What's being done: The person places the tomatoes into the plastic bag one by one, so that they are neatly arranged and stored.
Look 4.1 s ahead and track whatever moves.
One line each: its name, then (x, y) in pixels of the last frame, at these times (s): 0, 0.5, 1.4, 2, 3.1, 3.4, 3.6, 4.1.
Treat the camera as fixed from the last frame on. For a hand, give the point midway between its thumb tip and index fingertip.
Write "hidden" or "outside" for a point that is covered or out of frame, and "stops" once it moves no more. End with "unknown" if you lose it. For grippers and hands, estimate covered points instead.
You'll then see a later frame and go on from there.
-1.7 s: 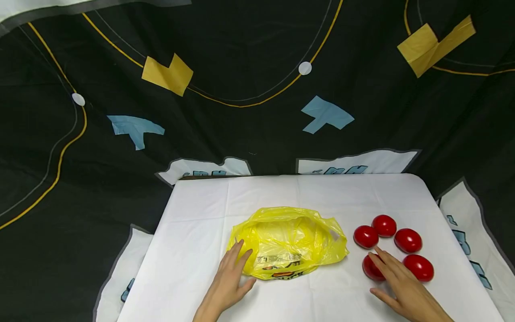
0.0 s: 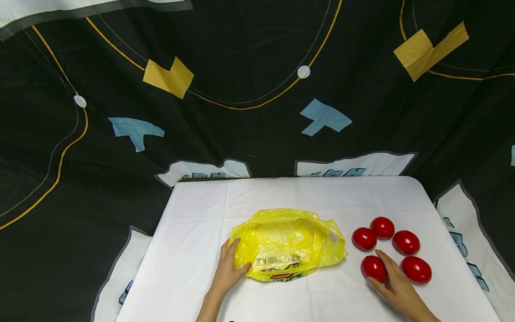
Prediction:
red tomato: (373, 268) (373, 269) (371, 268) (339, 257) (311, 254) (297, 256) (292, 258) (279, 255)
right hand: (362, 264) (360, 263) (361, 265) (330, 255) (300, 254) (288, 257) (282, 257) (270, 254)

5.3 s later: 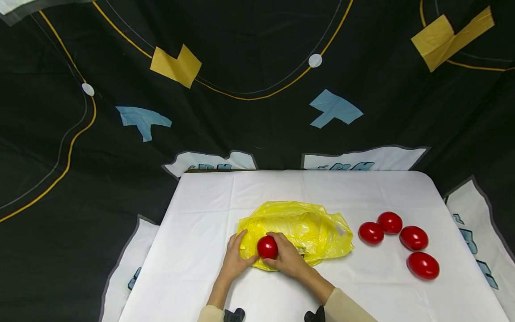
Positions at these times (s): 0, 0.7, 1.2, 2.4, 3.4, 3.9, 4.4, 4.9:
right hand: (259, 246) (259, 246) (261, 244) (291, 242) (404, 258) (418, 262) stops

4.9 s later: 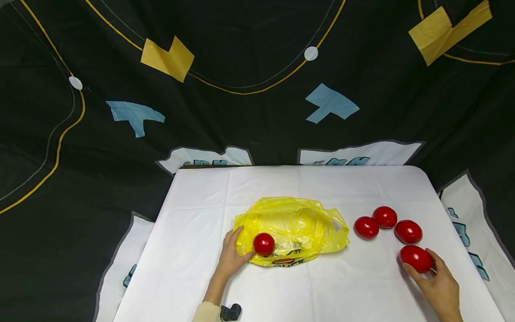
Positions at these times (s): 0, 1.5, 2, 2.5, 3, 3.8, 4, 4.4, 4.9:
red tomato: (415, 259) (330, 251) (311, 244) (301, 237) (290, 233) (280, 226) (279, 226) (282, 231) (283, 233)
right hand: (409, 255) (321, 249) (303, 243) (293, 236) (283, 231) (273, 224) (273, 224) (275, 229) (275, 231)

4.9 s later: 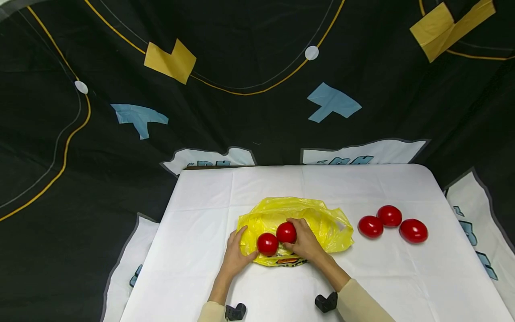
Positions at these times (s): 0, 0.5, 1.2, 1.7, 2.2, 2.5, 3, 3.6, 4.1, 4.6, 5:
right hand: (278, 231) (279, 234) (281, 239) (281, 240) (281, 240) (281, 239) (300, 234) (389, 229) (405, 230) (410, 230) (411, 228)

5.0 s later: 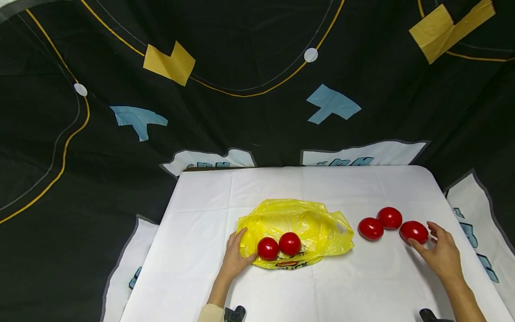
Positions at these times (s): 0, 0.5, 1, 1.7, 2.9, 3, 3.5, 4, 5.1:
red tomato: (414, 233) (414, 232) (414, 233) (414, 237) (403, 236) (398, 237) (378, 238) (360, 237) (334, 236)
right hand: (411, 230) (407, 229) (408, 231) (407, 235) (393, 233) (389, 234) (370, 236) (349, 237) (326, 236)

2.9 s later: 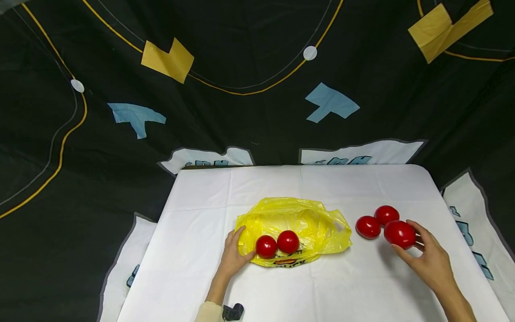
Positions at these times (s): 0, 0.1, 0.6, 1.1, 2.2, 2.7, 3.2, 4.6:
red tomato: (400, 234) (395, 235) (375, 236) (358, 235) (332, 235) (322, 229) (309, 226) (278, 219)
right hand: (390, 232) (386, 232) (367, 234) (347, 235) (324, 234) (314, 229) (300, 225) (271, 218)

